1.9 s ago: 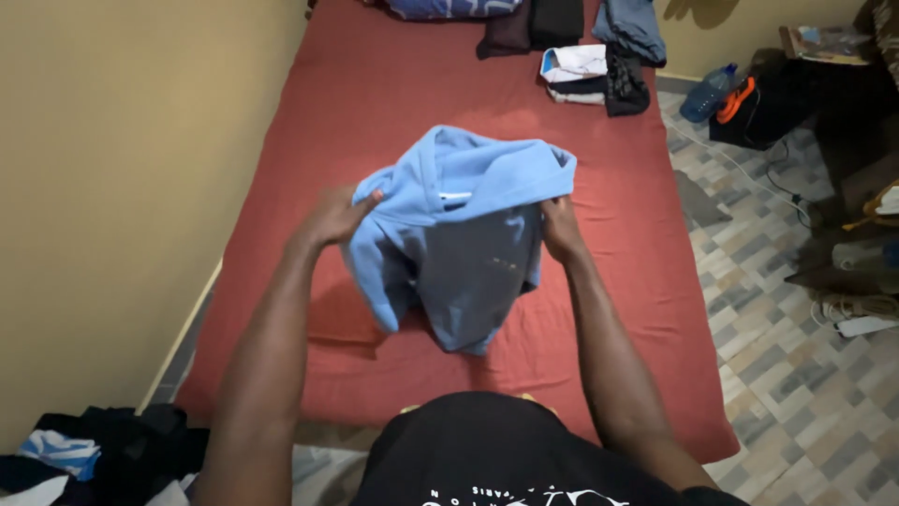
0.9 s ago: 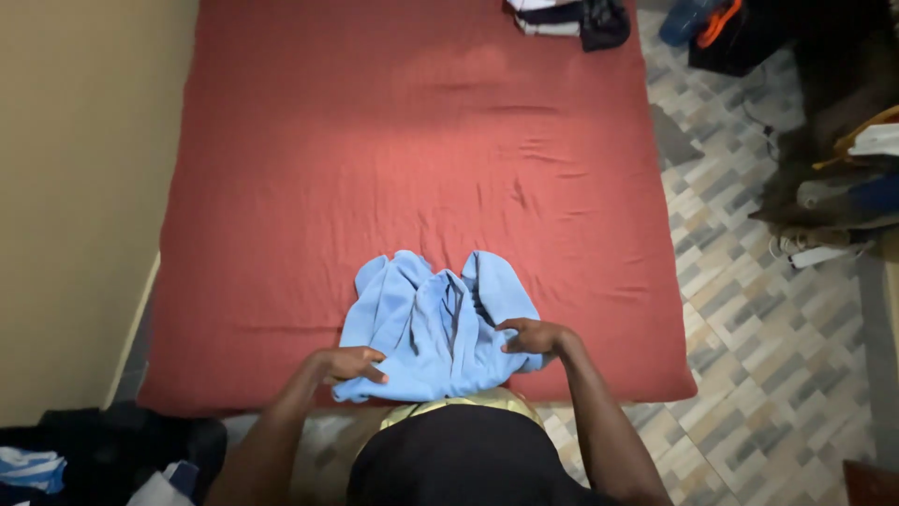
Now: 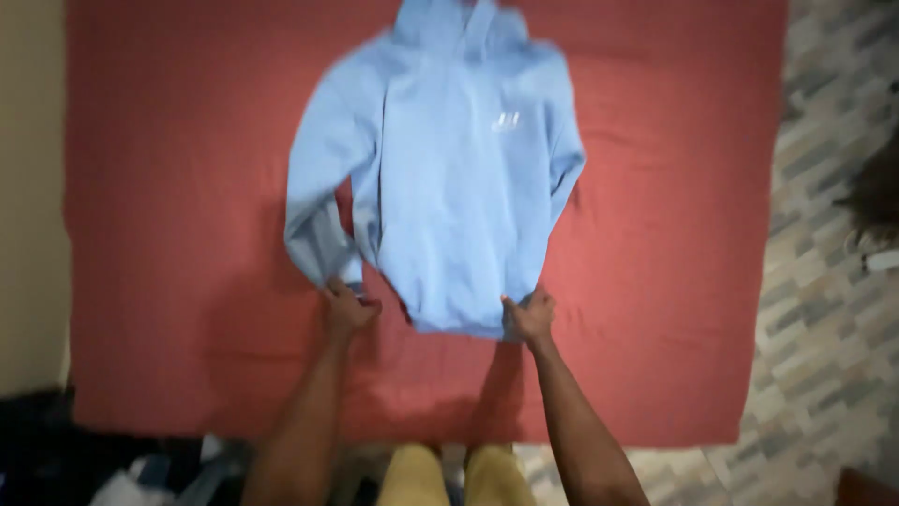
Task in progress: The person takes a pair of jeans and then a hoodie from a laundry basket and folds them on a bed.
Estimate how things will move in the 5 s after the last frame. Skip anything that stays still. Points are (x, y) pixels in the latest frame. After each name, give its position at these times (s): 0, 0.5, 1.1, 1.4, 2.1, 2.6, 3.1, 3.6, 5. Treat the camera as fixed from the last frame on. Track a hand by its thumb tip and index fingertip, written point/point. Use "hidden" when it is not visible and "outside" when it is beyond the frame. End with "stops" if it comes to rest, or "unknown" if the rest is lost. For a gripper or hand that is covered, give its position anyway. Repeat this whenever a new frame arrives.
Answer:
light blue hoodie: (452, 176) (481, 182) (461, 186) (469, 185) (479, 196) (474, 207) (487, 220) (484, 232) (404, 273)
left hand: (378, 296)/(333, 267) (417, 290)/(415, 284) (401, 276)/(402, 270) (364, 300)/(365, 301) (364, 325)/(348, 329) (354, 258)/(354, 274) (347, 260)/(340, 246) (449, 248)/(437, 213) (529, 297)/(479, 237)
right hand: (503, 297)/(528, 284) (552, 287)/(550, 289) (591, 295)/(588, 283) (576, 297)/(584, 288) (615, 315)/(594, 309) (592, 247)/(582, 241) (770, 199)/(763, 204) (665, 235)/(666, 233) (763, 223)/(757, 221)

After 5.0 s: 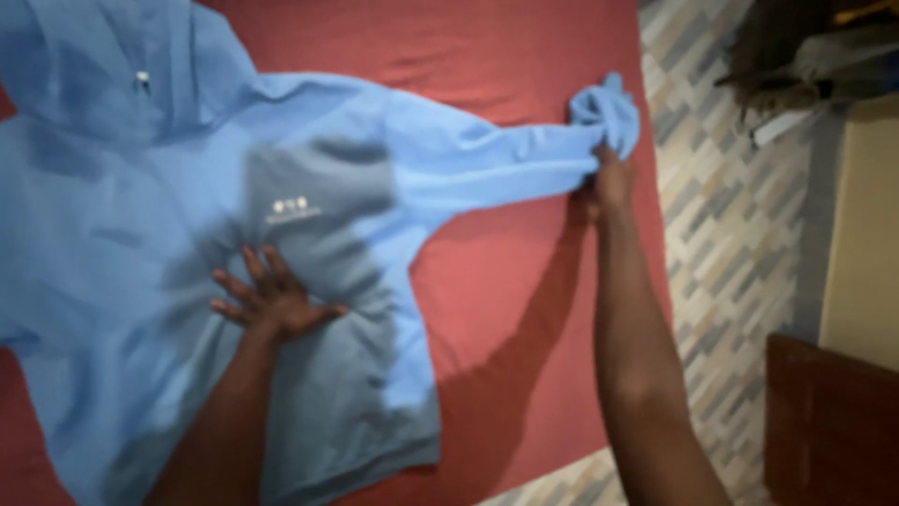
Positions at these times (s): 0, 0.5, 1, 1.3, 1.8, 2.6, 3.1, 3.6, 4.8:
light blue hoodie: (218, 288) (218, 284) (281, 262) (326, 233) (326, 233) (240, 240) (235, 241) (173, 258) (107, 282)
left hand: (347, 309)/(264, 248) (346, 299)/(264, 236) (361, 280)/(299, 219) (360, 288)/(316, 223) (56, 380)/(36, 371) outside (26, 241)/outside outside (159, 316)/(19, 273)
right hand: (600, 148)/(596, 143) (613, 157)/(600, 143) (316, 240)/(325, 175) (406, 237)/(423, 188) (267, 295)/(279, 235) (145, 328)/(188, 244) (110, 321)/(171, 235) (108, 325)/(169, 241) (178, 221)/(174, 222)

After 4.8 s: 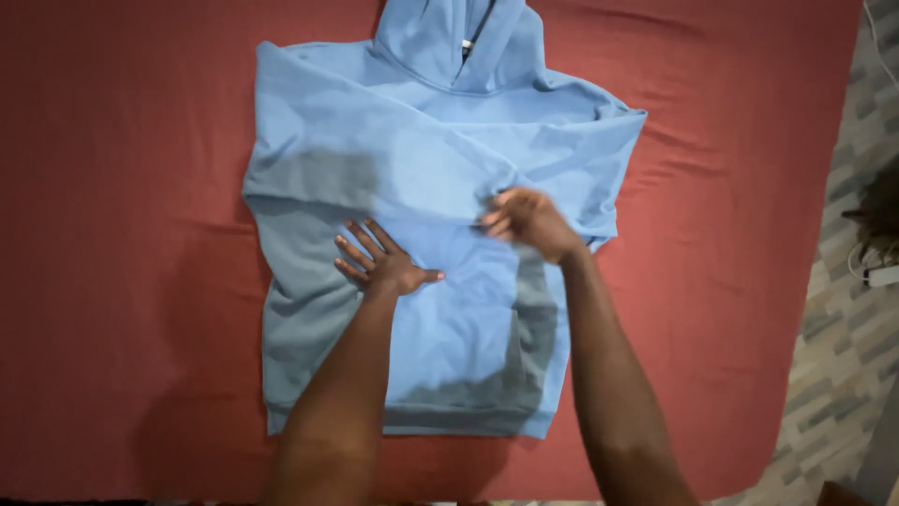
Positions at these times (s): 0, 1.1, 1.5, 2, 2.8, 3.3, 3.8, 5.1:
light blue hoodie: (428, 239) (423, 231) (423, 223) (434, 231) (435, 232) (439, 241) (420, 225) (417, 223)
left hand: (444, 277)/(364, 220) (440, 284)/(353, 234) (446, 270)/(359, 217) (452, 279)/(372, 224) (452, 285)/(372, 233) (458, 286)/(375, 233) (451, 277)/(361, 226) (347, 119)/(329, 74)
right hand: (506, 201)/(497, 202) outside (552, 156)/(522, 148) (522, 52)/(508, 50) (487, 245)/(474, 218) (361, 155)/(382, 91) (400, 238)/(405, 161) (558, 95)/(538, 101)

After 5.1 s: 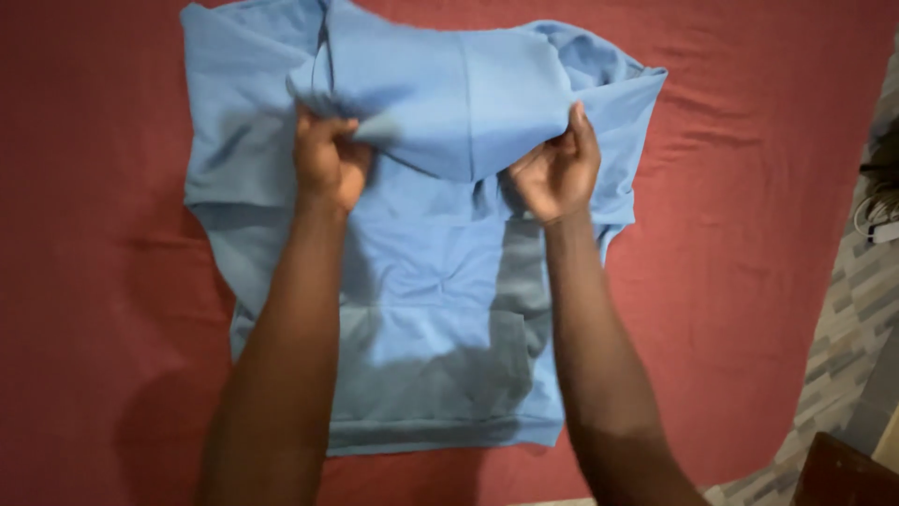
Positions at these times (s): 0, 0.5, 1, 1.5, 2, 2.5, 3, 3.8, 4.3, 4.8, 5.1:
light blue hoodie: (419, 232) (402, 233) (399, 234) (401, 225) (386, 213) (417, 215) (419, 207) (499, 215) (539, 222) (534, 253) (519, 261)
left hand: (349, 119)/(330, 69) (275, 76)/(300, 51) (224, 76)/(277, 68) (282, 80)/(298, 85) (358, 134)/(314, 101) (454, 187)/(426, 97) (458, 147)/(433, 63) (450, 288)/(420, 237) (404, 343)/(351, 333) (385, 408)/(369, 408) (369, 424)/(357, 423)
right hand: (572, 110)/(551, 115) (574, 69)/(520, 87) (562, 78)/(511, 70) (547, 66)/(528, 45) (562, 58)/(567, 22) (560, 127)/(546, 101) (561, 119)/(554, 83) (590, 292)/(618, 257) (637, 384)/(670, 375) (642, 451)/(639, 462) (637, 464)/(645, 491)

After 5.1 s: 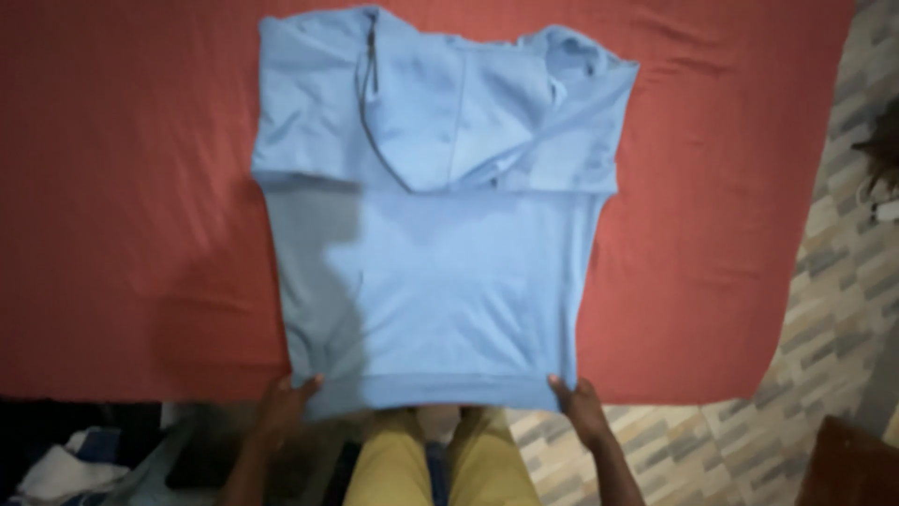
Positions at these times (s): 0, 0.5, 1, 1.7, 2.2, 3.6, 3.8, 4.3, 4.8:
light blue hoodie: (438, 208) (357, 139) (355, 80) (384, 93) (408, 87) (394, 134) (398, 189) (345, 126) (340, 118)
left hand: (315, 372)/(307, 374) (104, 133)/(130, 136) (263, 142)/(203, 101) (214, 218)/(214, 216) (272, 192)/(251, 173) (275, 264)/(266, 277) (264, 313)/(261, 303) (111, 87)/(124, 91) (358, 123)/(323, 61)
right hand: (553, 374)/(561, 395) (574, 130)/(554, 133) (497, 119)/(512, 89) (549, 198)/(551, 199) (558, 195)/(565, 202) (546, 231)/(548, 240) (564, 268)/(565, 268) (539, 49)/(528, 58) (370, 116)/(364, 65)

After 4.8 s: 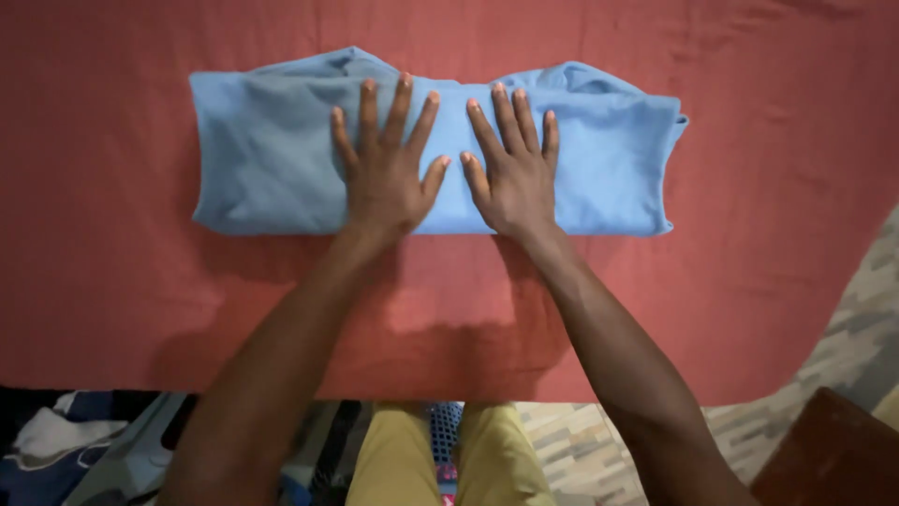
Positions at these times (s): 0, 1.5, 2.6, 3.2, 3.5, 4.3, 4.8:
light blue hoodie: (438, 155) (479, 184) (525, 146) (471, 138) (460, 162) (471, 153) (514, 155)
left hand: (454, 161)/(437, 96) (313, 170)/(311, 158) (626, 178)/(606, 109) (540, 234)/(508, 119) (414, 225)/(458, 160) (336, 219)/(321, 186) (377, 181)/(322, 118)
right hand: (468, 157)/(476, 106) (475, 169)/(496, 117) (505, 181)/(522, 146) (563, 194)/(558, 181) (583, 195)/(564, 188) (347, 168)/(357, 111) (416, 173)/(398, 141)

